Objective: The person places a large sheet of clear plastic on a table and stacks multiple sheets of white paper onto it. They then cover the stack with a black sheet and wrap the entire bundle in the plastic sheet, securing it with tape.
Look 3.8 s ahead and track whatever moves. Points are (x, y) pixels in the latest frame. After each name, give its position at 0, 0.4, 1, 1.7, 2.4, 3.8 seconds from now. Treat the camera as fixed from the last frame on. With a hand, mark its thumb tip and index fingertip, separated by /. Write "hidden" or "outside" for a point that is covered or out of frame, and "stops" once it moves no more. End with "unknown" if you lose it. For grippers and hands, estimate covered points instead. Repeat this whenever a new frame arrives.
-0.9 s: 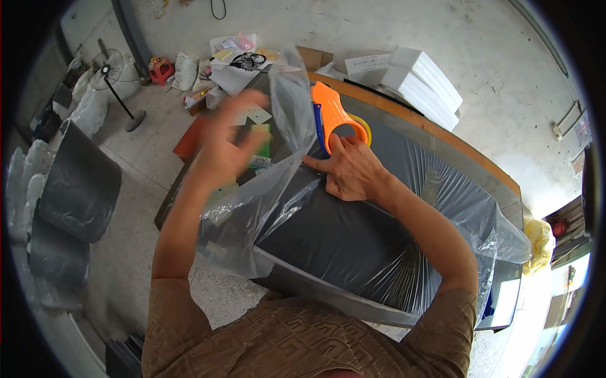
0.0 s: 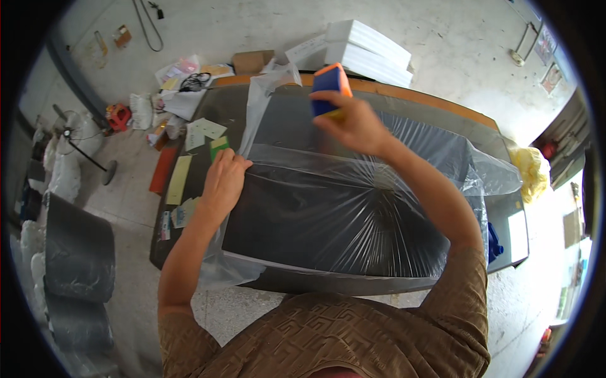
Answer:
orange and blue tape dispenser: (331, 92) (429, 139) (399, 140) (332, 167) (442, 181) hidden
black bundle wrapped in clear plastic: (346, 184) (346, 184) (340, 198) (339, 199) (380, 197) (370, 190)
left hand: (246, 166)/(239, 166) (263, 164)/(278, 150) (262, 163)/(268, 152) (256, 181)/(261, 161) (355, 199)/(349, 155) (435, 223)/(427, 177)
right hand: (321, 124)/(317, 102) (466, 123)/(449, 112) (434, 101)/(407, 108) (345, 134)/(326, 147) (451, 154)/(437, 165) (487, 179)/(493, 183)

